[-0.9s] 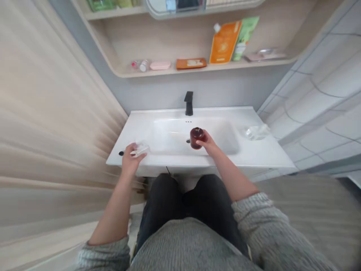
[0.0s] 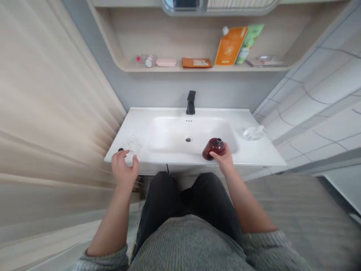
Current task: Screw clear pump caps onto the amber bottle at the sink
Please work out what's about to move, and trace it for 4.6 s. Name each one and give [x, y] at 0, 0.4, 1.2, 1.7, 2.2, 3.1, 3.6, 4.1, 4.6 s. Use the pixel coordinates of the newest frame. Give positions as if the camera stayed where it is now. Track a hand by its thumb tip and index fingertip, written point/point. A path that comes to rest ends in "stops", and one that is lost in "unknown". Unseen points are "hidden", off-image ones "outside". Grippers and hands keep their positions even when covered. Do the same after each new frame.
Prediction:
amber bottle: [213, 148] [206, 150] [150, 123] [141, 122] stops
clear square bottle: [133, 150] [133, 150] [133, 150] [133, 150] [135, 146] [142, 148] [161, 154] [172, 159] [165, 162]
white pump cap with tube: [133, 139] [133, 139] [124, 131] [118, 125] [110, 138] [136, 147] [152, 152] [165, 155] [161, 154]
left hand: [134, 158]/[127, 149] [127, 149]/[123, 140] [137, 140]/[127, 141] [121, 132]/[118, 134] [116, 140]/[116, 138] [136, 145]/[138, 138] [155, 156]/[159, 147] [164, 159]/[163, 157] [161, 166]/[160, 148]
right hand: [209, 152]/[217, 143] [202, 154]/[207, 145] [145, 127]/[151, 117] [138, 128]/[146, 115] [129, 156]/[135, 136] [136, 155]/[138, 141] [157, 162]/[158, 145] [169, 168]/[168, 150] [164, 170]/[162, 151]

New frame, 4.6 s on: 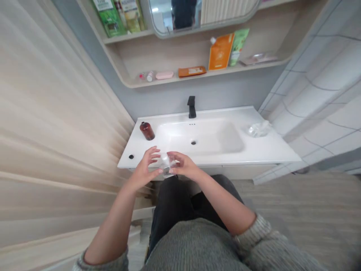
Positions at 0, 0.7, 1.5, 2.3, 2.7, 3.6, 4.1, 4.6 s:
amber bottle: [147, 131] [147, 131] [153, 128] [249, 148] [275, 140] [275, 135] stops
clear square bottle: [169, 165] [130, 140] [134, 142] stops
white pump cap with tube: [164, 157] [126, 137] hidden [128, 138] stops
clear square bottle: [257, 130] [257, 130] [257, 130] [257, 130] [257, 130] [257, 130] [252, 131] [228, 129]
left hand: [165, 169]/[163, 152] [137, 140]/[123, 137] [150, 124]/[147, 125] [190, 149]/[192, 145] [187, 153]/[186, 149] [185, 154]/[186, 152] [185, 154]/[186, 154] [186, 153]/[186, 151]
right hand: [169, 172]/[165, 155] [179, 149]/[179, 148] [185, 148]/[184, 144] [233, 156]/[240, 143] [258, 146]/[273, 138] [263, 119]/[269, 113] [239, 121]/[246, 120] [227, 124]/[226, 123]

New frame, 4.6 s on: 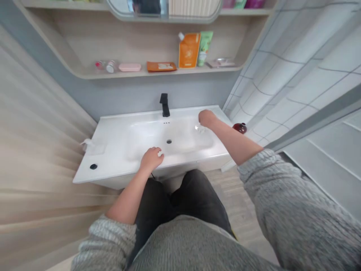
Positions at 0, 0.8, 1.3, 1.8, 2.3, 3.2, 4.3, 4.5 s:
clear square bottle: [201, 127] [173, 155] [177, 163] [176, 159] [174, 164] [173, 168] [173, 163] [173, 162]
white pump cap with tube: hidden [175, 150] [175, 159] [173, 155] [170, 161] [168, 163] [166, 154] [165, 154]
left hand: [163, 154]/[162, 151] [173, 167]/[169, 148] [176, 159]/[179, 156] [176, 157]/[171, 147] [178, 162]/[174, 143] [173, 165]/[171, 147] [169, 153]/[168, 143] [169, 154]/[168, 145]
right hand: [200, 123]/[199, 122] [171, 171]/[172, 145] [172, 174]/[174, 154] [171, 172]/[173, 153] [170, 176]/[170, 154] [169, 181]/[168, 158] [170, 176]/[171, 156] [170, 176]/[171, 156]

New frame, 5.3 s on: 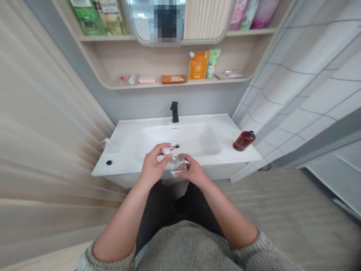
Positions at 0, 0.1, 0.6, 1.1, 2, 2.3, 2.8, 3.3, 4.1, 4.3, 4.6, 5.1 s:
amber bottle: [244, 141] [244, 141] [244, 141] [244, 141] [244, 141] [244, 141] [244, 141] [245, 141] [214, 136] [195, 140] [184, 143] [181, 146]
clear square bottle: [178, 165] [178, 165] [184, 151] [183, 151] [184, 152] [184, 149] [180, 152] [165, 148] [159, 147] [159, 147] [160, 146] [162, 142]
white pump cap with tube: [166, 151] [164, 152] [127, 156] [125, 150] [129, 152] [124, 148] stops
left hand: [171, 154]/[170, 146] [169, 154]/[166, 148] [127, 157]/[123, 159] [127, 152]/[125, 153] [132, 152]/[131, 149] [174, 158]/[169, 144] [181, 158]/[177, 146] [168, 152]/[162, 145] [159, 148]/[157, 143] [160, 148]/[156, 143] [163, 149]/[158, 143] [165, 146]/[160, 137]
right hand: [174, 176]/[178, 158] [175, 175]/[178, 157] [179, 159]/[185, 147] [180, 157]/[185, 147] [180, 158]/[184, 147] [180, 158]/[185, 146] [187, 161]/[187, 143] [239, 142]/[260, 133] [207, 140]/[215, 130] [189, 145]/[195, 135] [179, 149]/[184, 139] [178, 153]/[181, 143]

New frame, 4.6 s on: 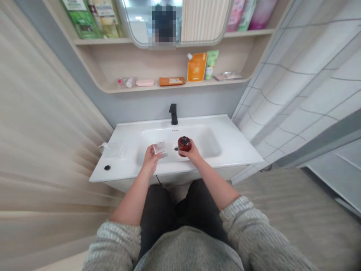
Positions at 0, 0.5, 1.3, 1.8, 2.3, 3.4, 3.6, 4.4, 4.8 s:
amber bottle: [184, 146] [181, 148] [179, 150] stops
right hand: [179, 152]/[184, 141] [178, 156]/[180, 145] [177, 159]/[177, 146] stops

